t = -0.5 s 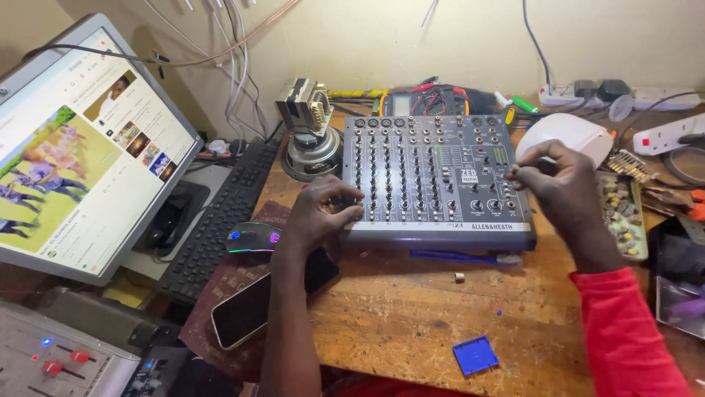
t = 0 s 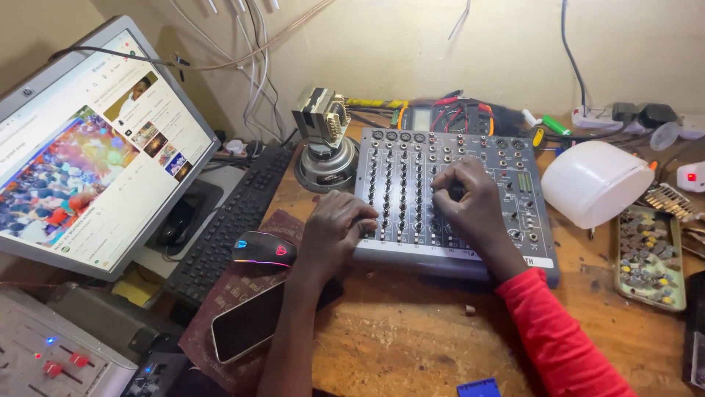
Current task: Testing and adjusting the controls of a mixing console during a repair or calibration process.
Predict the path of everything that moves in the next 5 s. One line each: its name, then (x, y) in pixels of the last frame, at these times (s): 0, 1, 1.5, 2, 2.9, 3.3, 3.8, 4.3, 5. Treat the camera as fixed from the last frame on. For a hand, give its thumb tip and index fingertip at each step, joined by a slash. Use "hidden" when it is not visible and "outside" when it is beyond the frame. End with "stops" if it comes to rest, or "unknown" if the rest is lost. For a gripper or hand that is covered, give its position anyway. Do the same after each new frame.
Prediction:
small red-topped mixer knob: (436, 190) (414, 198) (381, 215) (380, 216) (383, 218) hidden hidden hidden hidden
left hand: (380, 220)/(376, 217) (376, 225)/(374, 217) (375, 229)/(379, 216) (378, 231)/(376, 222) (376, 232)/(377, 218) (391, 226)/(387, 224) (389, 228)/(386, 223) (389, 230)/(388, 224) (384, 234)/(390, 217)
right hand: (442, 193)/(435, 186) (423, 202)/(412, 190) (389, 224)/(381, 194) (387, 225)/(379, 198) (390, 228)/(381, 208) (611, 219)/(603, 208) (646, 261)/(632, 257) (641, 260)/(659, 276) (398, 220)/(392, 211)

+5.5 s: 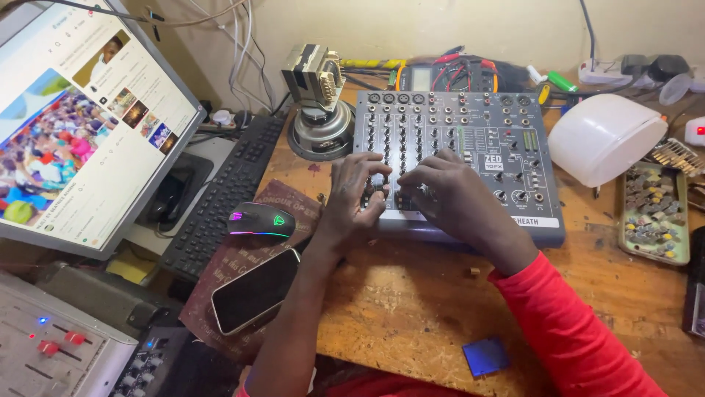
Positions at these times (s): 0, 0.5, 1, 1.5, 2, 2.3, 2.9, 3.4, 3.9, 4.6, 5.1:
small gray mixer knob: hidden hidden hidden hidden hidden hidden hidden hidden (583, 186) (420, 185) (417, 188)
left hand: (382, 197)/(391, 172) (358, 182)/(372, 155) (355, 176)/(367, 152) (374, 188)/(382, 165) (408, 196)/(402, 184) (409, 193)/(404, 188) (413, 191)/(412, 186) (414, 194)/(413, 182) (407, 200)/(407, 181) (397, 199)/(407, 180) (397, 202)/(412, 180)
right hand: (409, 192)/(399, 187) (404, 192)/(403, 186) (404, 193)/(403, 187) (398, 195)/(406, 189) (426, 186)/(423, 179) (613, 139)/(607, 121) (663, 208)/(662, 195) (651, 221)/(646, 239) (591, 186)/(590, 186) (429, 186)/(417, 178) (428, 191)/(418, 193)

